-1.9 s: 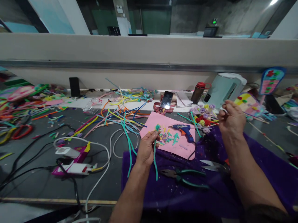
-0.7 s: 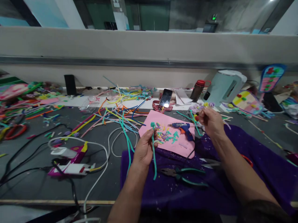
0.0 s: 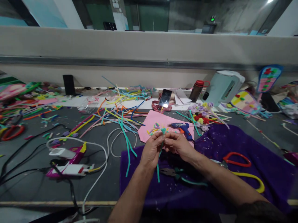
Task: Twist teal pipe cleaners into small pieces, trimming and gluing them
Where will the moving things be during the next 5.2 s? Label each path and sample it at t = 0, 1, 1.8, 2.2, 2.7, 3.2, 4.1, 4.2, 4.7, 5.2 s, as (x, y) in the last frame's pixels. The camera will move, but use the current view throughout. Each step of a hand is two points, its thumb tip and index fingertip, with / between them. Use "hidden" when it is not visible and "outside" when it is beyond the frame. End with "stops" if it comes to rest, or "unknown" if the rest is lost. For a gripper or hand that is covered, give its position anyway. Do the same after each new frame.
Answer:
teal pipe cleaner with twisted bud: (159, 155) (162, 159) (162, 161) (162, 155) (165, 158) (163, 160) stops
left hand: (165, 136)/(164, 134) (166, 136)/(165, 139) (168, 139)/(167, 143) (161, 133)/(162, 136) (161, 133)/(163, 134) (167, 137)/(168, 138) (174, 144)/(172, 148) (174, 143)/(172, 148) (174, 143)/(171, 148) (169, 139)/(170, 144)
right hand: (165, 140)/(164, 141) (170, 133)/(170, 135) (170, 135)/(171, 138) (168, 137)/(164, 138) (173, 132)/(175, 137) (186, 128)/(181, 127) (177, 142)/(172, 134) (177, 144)/(172, 135) (176, 143)/(172, 136) (177, 140)/(173, 130)

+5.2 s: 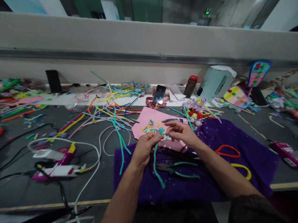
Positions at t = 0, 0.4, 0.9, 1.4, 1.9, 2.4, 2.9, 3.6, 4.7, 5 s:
teal pipe cleaner with twisted bud: (155, 159) (149, 169) (153, 164) (154, 164) (158, 169) (157, 166) (153, 161) (157, 163) (157, 163) (160, 166)
left hand: (162, 136)/(163, 140) (156, 134)/(160, 136) (158, 133)/(161, 135) (158, 133)/(161, 135) (159, 134)/(163, 136) (159, 133)/(162, 135) (153, 131)/(155, 131) (165, 139)/(167, 143) (163, 135)/(163, 137) (168, 137)/(168, 139)
right hand: (170, 136)/(166, 126) (175, 123)/(176, 128) (180, 125)/(185, 129) (182, 121)/(179, 119) (183, 119)/(177, 115) (197, 109)/(194, 105) (234, 101)/(235, 98) (170, 138)/(165, 128) (224, 134)/(224, 135) (233, 165)/(227, 156)

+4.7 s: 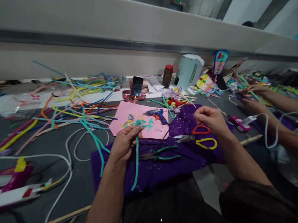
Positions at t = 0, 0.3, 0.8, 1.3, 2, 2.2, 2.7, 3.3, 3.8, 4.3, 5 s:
teal pipe cleaner with twisted bud: (137, 156) (141, 158) (147, 165) (153, 151) (157, 143) (163, 141) (164, 140) (164, 140) (164, 140) (164, 139) (161, 141)
scissors with red and yellow handles: (195, 138) (196, 138) (203, 140) (241, 142) (165, 125) (164, 125) stops
left hand: (141, 128)/(142, 130) (147, 129)/(148, 130) (155, 136)/(155, 139) (154, 129)/(153, 129) (149, 123)/(149, 125) (151, 124)/(151, 125) (152, 126)/(151, 127) (153, 125)/(152, 126) (152, 125)/(151, 125) (151, 124)/(151, 125) (149, 124)/(150, 125)
right hand: (195, 116)/(195, 117) (205, 141)/(200, 135) (207, 140)/(198, 126) (216, 138)/(210, 116) (164, 139)/(159, 118) (162, 138)/(159, 121) (161, 141)/(159, 124) (162, 138)/(158, 124) stops

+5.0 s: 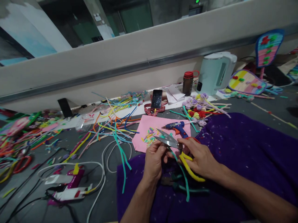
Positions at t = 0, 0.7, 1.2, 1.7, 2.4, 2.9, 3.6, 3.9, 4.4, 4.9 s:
teal pipe cleaner with twisted bud: (180, 166) (180, 166) (175, 164) (178, 166) (179, 166) (178, 165) (186, 173) (190, 173) (171, 169) (173, 170)
scissors with red and yellow handles: (180, 149) (180, 149) (187, 146) (181, 150) (181, 150) (181, 150) (188, 142) (186, 142) (183, 151) (181, 151)
left hand: (166, 144)/(168, 144) (167, 143)/(169, 144) (164, 142)/(167, 144) (166, 143)/(169, 144) (167, 143)/(170, 144) (166, 143)/(168, 148) (178, 148)/(182, 148) (180, 148)/(182, 150) (164, 143)/(166, 143) (166, 144)/(167, 145)

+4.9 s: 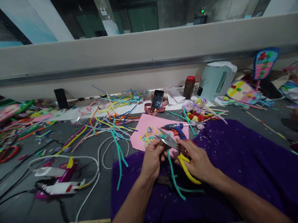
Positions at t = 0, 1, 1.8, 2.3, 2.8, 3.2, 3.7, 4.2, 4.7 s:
teal pipe cleaner with twisted bud: (171, 168) (172, 168) (171, 175) (169, 179) (171, 180) stops
scissors with red and yellow handles: (179, 151) (179, 152) (184, 147) (180, 154) stops
right hand: (178, 160)/(177, 140) (180, 158)/(176, 142) (183, 154)/(179, 140) (179, 162)/(177, 145) stops

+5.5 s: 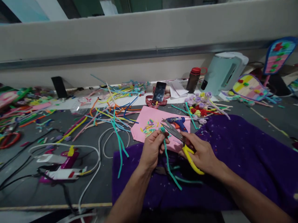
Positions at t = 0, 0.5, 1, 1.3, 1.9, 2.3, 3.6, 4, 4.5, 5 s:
teal pipe cleaner with twisted bud: (168, 161) (161, 157) (158, 157) (156, 167) (167, 167) (163, 163) (165, 160) (164, 157) (151, 154) (148, 157)
scissors with red and yellow handles: (183, 143) (188, 140) (197, 145) (224, 154) (225, 159) stops
left hand: (165, 133)/(167, 136) (162, 134)/(162, 136) (153, 130)/(158, 131) (160, 134)/(163, 136) (168, 138)/(172, 139) (167, 136)/(168, 141) (166, 134)/(164, 139) (165, 135)/(166, 136) (154, 129)/(156, 127) (154, 131)/(157, 129)
right hand: (182, 151)/(180, 134) (185, 146)/(183, 132) (197, 152)/(194, 135) (231, 161)/(221, 144) (181, 144)/(179, 144) (170, 134)/(170, 134) (164, 149)/(166, 149) (166, 147)/(167, 149) (188, 128)/(188, 130) (156, 147)/(151, 140)

